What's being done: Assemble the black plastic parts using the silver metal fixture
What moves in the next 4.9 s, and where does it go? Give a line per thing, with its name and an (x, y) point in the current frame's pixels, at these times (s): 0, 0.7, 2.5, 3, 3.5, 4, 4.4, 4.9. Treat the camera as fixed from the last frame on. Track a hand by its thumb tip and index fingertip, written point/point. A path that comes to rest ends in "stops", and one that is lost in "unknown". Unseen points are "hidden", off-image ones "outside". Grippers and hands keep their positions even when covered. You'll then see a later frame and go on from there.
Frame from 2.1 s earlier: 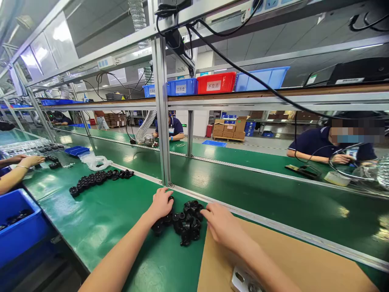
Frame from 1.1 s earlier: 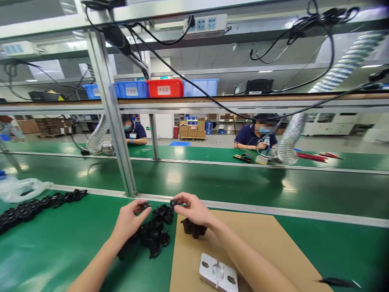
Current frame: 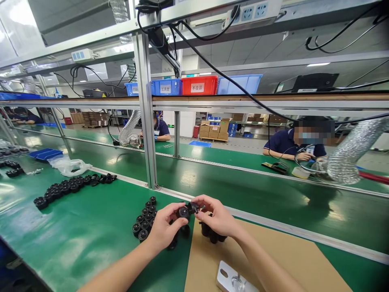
black plastic housing with stem: (193, 208) (192, 210) (190, 215) (190, 213) (189, 212) (192, 209) stops
left hand: (186, 219)/(187, 206) (184, 216)/(188, 201) (192, 227)/(190, 211) (191, 228)/(189, 208) (187, 219)/(187, 208) (183, 211)/(185, 205) (182, 211)/(185, 206) (185, 215)/(186, 207)
right hand: (197, 214)/(192, 205) (192, 217)/(185, 209) (192, 220)/(187, 208) unknown

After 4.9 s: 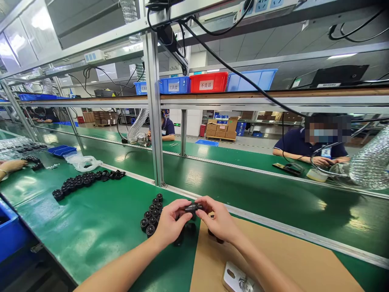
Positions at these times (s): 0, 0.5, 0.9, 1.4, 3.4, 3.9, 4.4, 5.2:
round black plastic cap: (190, 209) (205, 226) hidden hidden hidden hidden hidden hidden
black plastic housing with stem: (198, 208) (205, 223) hidden hidden hidden hidden hidden hidden
round black plastic cap: hidden hidden hidden (160, 197) hidden hidden (192, 211) (189, 210)
black plastic housing with stem: hidden hidden hidden hidden hidden hidden (209, 201) (199, 208)
left hand: (192, 213)/(193, 205) (166, 193)/(169, 191) (160, 195)/(163, 195) (160, 199)/(164, 193) unknown
right hand: (197, 210)/(194, 206) (206, 228)/(206, 227) (195, 232)/(198, 226) (198, 229)/(198, 222) unknown

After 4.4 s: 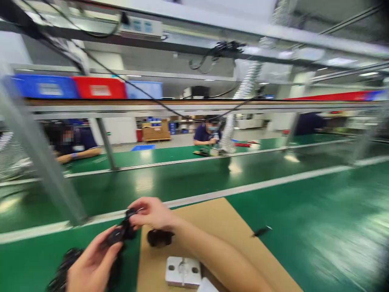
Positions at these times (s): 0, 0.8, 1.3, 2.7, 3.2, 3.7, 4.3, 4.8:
round black plastic cap: (115, 237) (110, 239) (111, 239) (114, 243) (110, 244) (105, 245) (117, 236) (109, 241)
black plastic housing with stem: (131, 216) (120, 230) (118, 233) hidden hidden (112, 238) (127, 233) (121, 231)
left hand: (121, 241)/(116, 228) (115, 243)/(114, 229) (116, 243)/(116, 228) (130, 243)/(126, 226) unknown
right hand: (125, 226)/(126, 213) (122, 236)/(115, 231) (121, 238)/(110, 238) unknown

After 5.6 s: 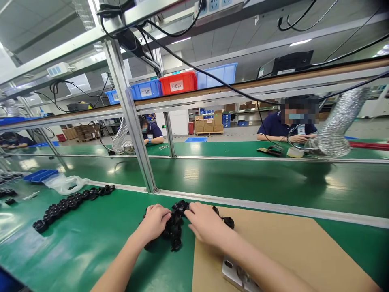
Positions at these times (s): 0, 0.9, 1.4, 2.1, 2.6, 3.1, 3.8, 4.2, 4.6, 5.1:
round black plastic cap: hidden (162, 218) (179, 214) (180, 209) (179, 212) (180, 213) (182, 216) (181, 215) stops
black plastic housing with stem: hidden (190, 213) (187, 206) (189, 205) (186, 209) (185, 210) (190, 213) (188, 214) (188, 214) (187, 211)
left hand: (169, 214)/(174, 217) (164, 222)/(165, 217) (184, 219)/(183, 212) (181, 215)/(180, 201) (182, 216)/(181, 203) (183, 217)/(182, 205) (186, 221)/(186, 209) (185, 221)/(185, 209) (184, 219)/(183, 205) (181, 217)/(185, 208)
right hand: (193, 229)/(190, 221) (184, 220)/(181, 212) (189, 204)/(186, 200) (188, 205)/(186, 200) (187, 213)/(182, 207) (193, 213)/(179, 209) (190, 218)/(184, 210) (189, 210)/(197, 221) (191, 216)/(184, 215) (184, 208)/(185, 216)

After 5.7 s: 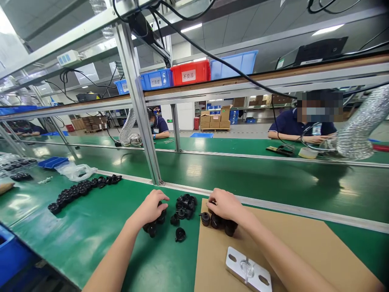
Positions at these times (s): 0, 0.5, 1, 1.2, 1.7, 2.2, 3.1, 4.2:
black plastic housing with stem: (181, 234) (182, 239) (192, 265) (198, 273) (207, 275) (206, 278) hidden hidden
round black plastic cap: hidden hidden hidden (173, 204) (182, 203) (184, 200) (190, 207) (186, 204)
black plastic housing with stem: hidden hidden hidden hidden hidden hidden (204, 195) (193, 200)
left hand: (166, 204)/(170, 202) (167, 223)/(167, 213) (166, 215)/(171, 210) (173, 208)/(177, 200) (186, 208)/(185, 200) (187, 206)/(185, 196) (192, 212)/(190, 201) (189, 209)/(189, 198)
right hand: (210, 203)/(213, 207) (182, 239)/(182, 238) outside/(186, 270) (198, 291)/(189, 283) (219, 291)/(205, 277) (209, 238)/(206, 237) (204, 182)/(197, 190) (190, 203)/(191, 199)

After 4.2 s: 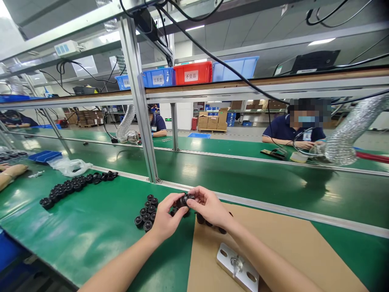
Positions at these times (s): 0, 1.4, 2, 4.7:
black plastic housing with stem: (190, 198) (190, 202) (191, 200) (204, 210)
right hand: (187, 201)/(188, 197) (190, 206)/(186, 200) (190, 206)/(187, 199) (199, 218)/(203, 213)

